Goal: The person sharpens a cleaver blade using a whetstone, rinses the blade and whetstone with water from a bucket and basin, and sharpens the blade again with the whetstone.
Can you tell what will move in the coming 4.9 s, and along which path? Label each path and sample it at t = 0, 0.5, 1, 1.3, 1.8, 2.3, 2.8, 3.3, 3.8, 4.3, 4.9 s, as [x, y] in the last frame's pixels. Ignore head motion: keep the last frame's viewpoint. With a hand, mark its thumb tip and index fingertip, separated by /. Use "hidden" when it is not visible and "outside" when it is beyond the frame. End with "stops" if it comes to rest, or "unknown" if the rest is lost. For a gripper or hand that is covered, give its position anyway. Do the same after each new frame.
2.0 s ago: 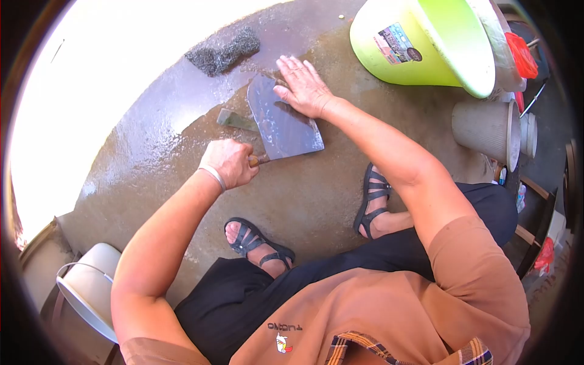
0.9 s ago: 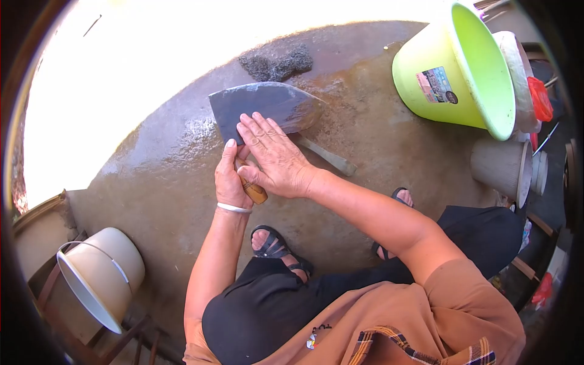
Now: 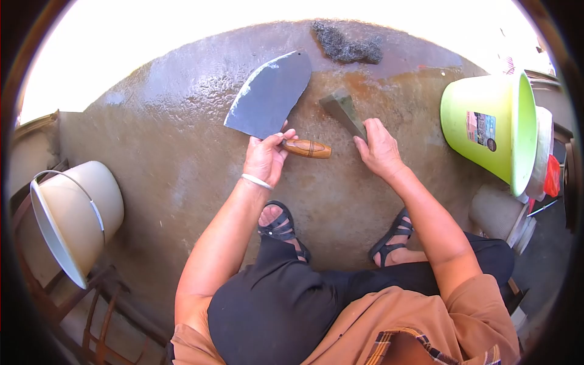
cleaver with wooden handle: [270, 100] [288, 113] [291, 111] [289, 112] [292, 111] [293, 111] [292, 111] [292, 115] [291, 113] [290, 113] [288, 117]
gray-green whetstone: [354, 124] [339, 120] [333, 123] [327, 84] [345, 122] [344, 122] [338, 104] [324, 76] [320, 96] [327, 138] [298, 95]
left hand: [280, 129]/[277, 119] [306, 136]/[311, 142] stops
right hand: [359, 139]/[365, 125] [340, 132]/[348, 115] [342, 131]/[347, 117] [336, 101]/[343, 88] [350, 137]/[358, 121] [345, 139]/[358, 127] [338, 117]/[352, 106] [326, 88]/[337, 76] [323, 112]/[335, 97] [334, 157]/[344, 140] [310, 116]/[318, 100]

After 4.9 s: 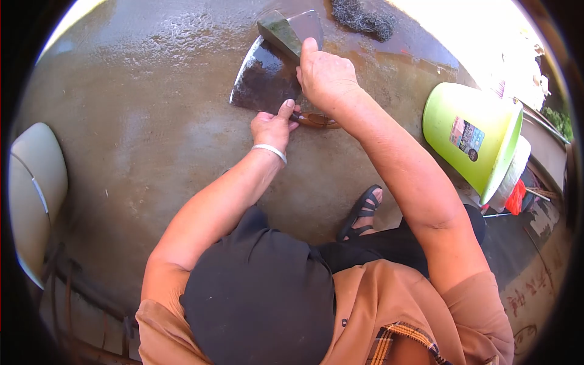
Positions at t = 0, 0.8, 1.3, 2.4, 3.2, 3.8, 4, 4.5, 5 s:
cleaver with wooden handle: [272, 73] [270, 72] [284, 47] [288, 56] [291, 57] [287, 55] [277, 56] [281, 48] [283, 53]
gray-green whetstone: [294, 50] [296, 45] [347, 98] [347, 86] [348, 93] [323, 99] [281, 44] [297, 79] [319, 92]
left hand: [291, 98]/[294, 108] [288, 100]/[284, 108] [232, 55]/[238, 28] [231, 64]/[244, 40] [234, 64]/[249, 41] [232, 67]/[239, 41] [232, 64]/[240, 38] [231, 62]/[236, 36] [231, 64]/[235, 36]
right hand: [301, 77]/[315, 61] [305, 61]/[317, 46] [348, 113]/[361, 104] [350, 101]/[362, 94] [353, 109]/[365, 101] [327, 115]/[340, 105] [284, 57]/[300, 48] [303, 99]/[317, 87] [326, 103]/[332, 97]

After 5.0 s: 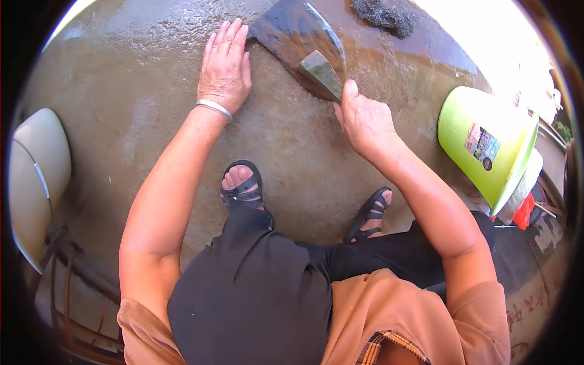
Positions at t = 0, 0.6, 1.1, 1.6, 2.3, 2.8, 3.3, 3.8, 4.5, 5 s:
cleaver with wooden handle: [297, 44] [296, 42] [290, 44] [300, 54] [302, 55] [302, 58] [301, 62] stops
gray-green whetstone: [335, 87] [295, 53] [287, 36] [315, 28] [339, 49] [337, 42] [352, 76] [356, 108] [347, 67] [352, 75]
right hand: [341, 99]/[348, 93] [302, 66]/[320, 57] [302, 57]/[316, 49] [319, 40]/[334, 31] [342, 63]/[357, 55] [337, 53]/[354, 45] [351, 88]/[367, 81] [353, 121]/[368, 113] [346, 80]/[364, 75] [351, 86]/[367, 81]

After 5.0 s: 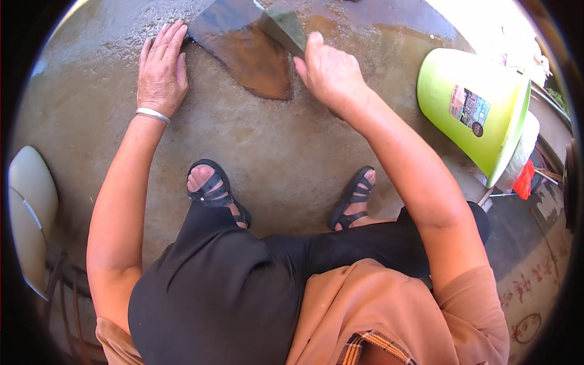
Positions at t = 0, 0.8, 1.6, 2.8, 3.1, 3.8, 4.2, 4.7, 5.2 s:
cleaver with wooden handle: [244, 46] [241, 46] [244, 50] [242, 47] [241, 48] [243, 45] [242, 43] [238, 41] [240, 35]
gray-green whetstone: [298, 49] [304, 107] [297, 100] [289, 104] [317, 105] [283, 82] [311, 99] [306, 90] [317, 106]
right hand: [300, 61]/[317, 52] [309, 123]/[319, 113] [314, 112]/[319, 104] [307, 113]/[307, 104] [322, 117]/[332, 106] [302, 94]/[306, 88] [317, 114]/[329, 103] [310, 97]/[319, 85] [323, 117]/[336, 105]

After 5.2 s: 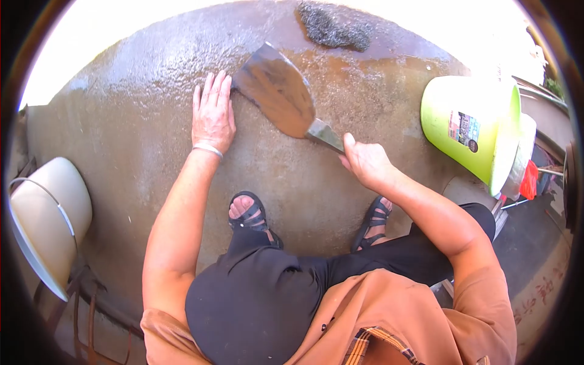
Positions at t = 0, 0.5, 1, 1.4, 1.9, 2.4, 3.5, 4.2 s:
cleaver with wooden handle: [275, 89] [272, 98] [299, 79] [432, 106] [430, 94] [414, 87] [414, 111] [378, 81]
gray-green whetstone: [338, 145] [366, 120] [385, 134] stops
left hand: [227, 103]/[229, 77] [224, 114]/[221, 99] [252, 71]/[248, 82] [431, 137]/[420, 111] [433, 128]/[423, 105] [412, 131]/[408, 99] [416, 150]/[413, 119] [376, 117]/[372, 92]
right hand: [343, 154]/[352, 143] [367, 137]/[374, 131] [479, 146]/[475, 144] [455, 110]/[452, 119] [524, 135]/[510, 141] [430, 111]/[432, 88] [406, 79]/[424, 66] [491, 104]/[483, 98]

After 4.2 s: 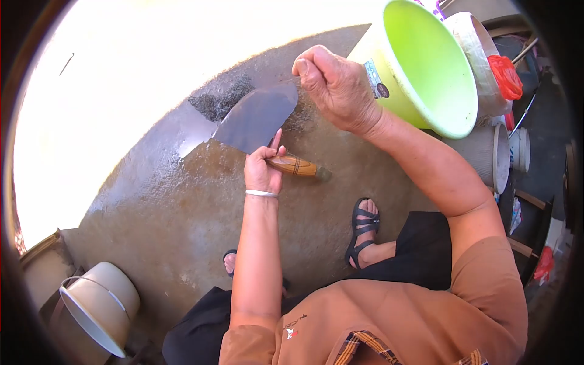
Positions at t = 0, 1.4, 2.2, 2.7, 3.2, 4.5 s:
cleaver with wooden handle: [258, 121] [292, 100] [252, 127] [256, 124] [267, 105] [271, 115]
left hand: [272, 151]/[265, 131] [272, 122]/[294, 106] [271, 165]/[264, 137] [266, 162]/[259, 137] [257, 122]/[266, 121] [297, 148]/[287, 125]
right hand: [305, 65]/[306, 65] [261, 164]/[248, 131] [291, 84]/[299, 60] [311, 76]/[316, 73] [394, 37]/[391, 44] [286, 62]/[308, 47]

